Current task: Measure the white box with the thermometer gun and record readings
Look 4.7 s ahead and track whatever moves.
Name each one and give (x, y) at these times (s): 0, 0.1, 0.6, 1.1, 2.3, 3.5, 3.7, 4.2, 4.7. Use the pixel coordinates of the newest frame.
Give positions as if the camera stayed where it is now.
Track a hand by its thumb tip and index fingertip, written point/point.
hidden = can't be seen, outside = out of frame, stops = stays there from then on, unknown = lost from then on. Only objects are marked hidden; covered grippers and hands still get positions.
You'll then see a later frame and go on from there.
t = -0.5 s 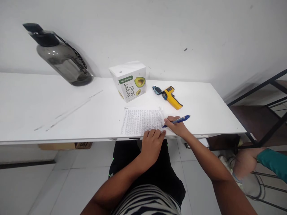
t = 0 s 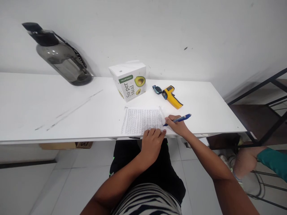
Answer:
blue ballpoint pen: (178, 120) (178, 120) (178, 121) (178, 120) (177, 120) (166, 112) (163, 113) (160, 110) (156, 111)
left hand: (160, 136)/(165, 131) (160, 136)/(165, 131) (160, 136)/(165, 131) (160, 136)/(165, 131) (161, 136)/(165, 131) (165, 131)/(164, 131) (165, 128)/(163, 128) (146, 114)/(147, 115) (130, 87)/(117, 79)
right hand: (164, 118)/(169, 125) (164, 118)/(169, 125) (165, 118)/(171, 125) (166, 117)/(169, 125) (166, 115)/(165, 119) (170, 109)/(172, 104) (168, 109)/(169, 104) (167, 106)/(165, 103) (166, 99)/(171, 96)

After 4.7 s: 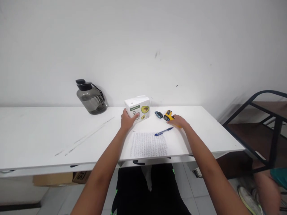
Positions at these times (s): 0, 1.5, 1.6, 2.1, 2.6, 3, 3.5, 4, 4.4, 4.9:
white Super Meal box with avocado print: (138, 109) (138, 107) (139, 107) (130, 107) stops
yellow infrared thermometer gun: (171, 118) (152, 119) (152, 119) (161, 111) (165, 109) (165, 109) (164, 109) (164, 109) (173, 109) (174, 113)
left hand: (138, 114)/(128, 108) (137, 117)/(127, 112) (137, 117)/(128, 112) (129, 111)/(122, 113) (130, 112)/(120, 112) stops
right hand: (167, 121)/(171, 118) (153, 125)/(153, 119) (153, 125)/(153, 119) (157, 118)/(158, 116) (161, 114)/(162, 111) (160, 115)/(161, 112) (160, 115)/(161, 113) (160, 114)/(165, 109) (170, 115)/(175, 110) (173, 118)/(176, 115)

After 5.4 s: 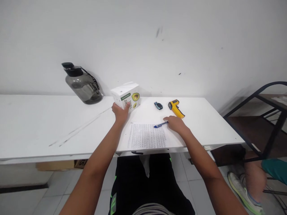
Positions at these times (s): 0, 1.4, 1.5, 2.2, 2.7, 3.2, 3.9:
blue ballpoint pen: (162, 124) (178, 134) (178, 134) (179, 133) stops
left hand: (131, 103)/(119, 101) (170, 159)/(168, 146) stops
right hand: (169, 123)/(164, 120) (164, 133)/(169, 139) (164, 133)/(169, 139) (165, 132)/(170, 139) (165, 132)/(171, 139) (165, 132)/(171, 138) (166, 130)/(169, 137)

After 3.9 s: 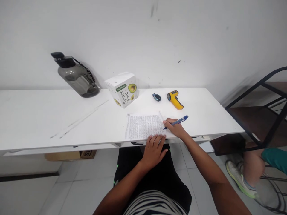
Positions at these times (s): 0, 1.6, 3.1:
blue ballpoint pen: (176, 122) (150, 115) (150, 115)
white Super Meal box with avocado print: (122, 90) (125, 90) (136, 92)
yellow infrared thermometer gun: (174, 99) (171, 94) (152, 102)
left hand: (167, 148)/(165, 136) (126, 94)/(116, 92) (135, 101)/(125, 93)
right hand: (163, 121)/(166, 128) (166, 97)/(169, 98) (154, 112)/(152, 103)

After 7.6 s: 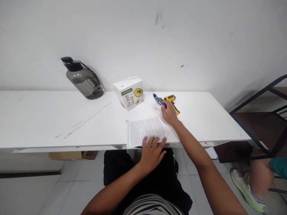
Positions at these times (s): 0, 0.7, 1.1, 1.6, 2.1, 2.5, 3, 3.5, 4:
blue ballpoint pen: (160, 102) (177, 130) (176, 129) (177, 129) (177, 129) (177, 129) stops
left hand: (164, 150)/(166, 138) (156, 144)/(163, 139) stops
right hand: (161, 106)/(159, 104) (163, 129)/(170, 135) (163, 129)/(169, 134) (164, 129)/(170, 134) (163, 129)/(168, 135) (163, 129)/(169, 135) (164, 129)/(170, 134) stops

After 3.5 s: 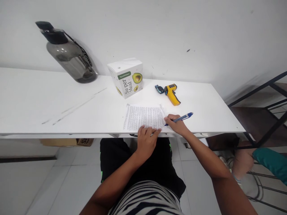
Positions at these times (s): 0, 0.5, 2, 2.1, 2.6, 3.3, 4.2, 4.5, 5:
blue ballpoint pen: (179, 119) (180, 119) (180, 120) (180, 120) (180, 121) (163, 119) (153, 105) (151, 103) (152, 102)
left hand: (155, 133)/(161, 130) (156, 133)/(161, 130) (157, 133)/(160, 131) (156, 133)/(160, 131) (157, 133)/(160, 131) (156, 131)/(158, 132) (159, 134)/(159, 131) (159, 132)/(158, 132) (129, 87)/(109, 78)
right hand: (164, 118)/(171, 124) (164, 117)/(168, 124) (165, 116)/(164, 122) (165, 116)/(164, 122) (165, 116)/(164, 122) (165, 114)/(163, 108) (161, 107)/(159, 108) (161, 103)/(159, 104) (166, 93)/(170, 91)

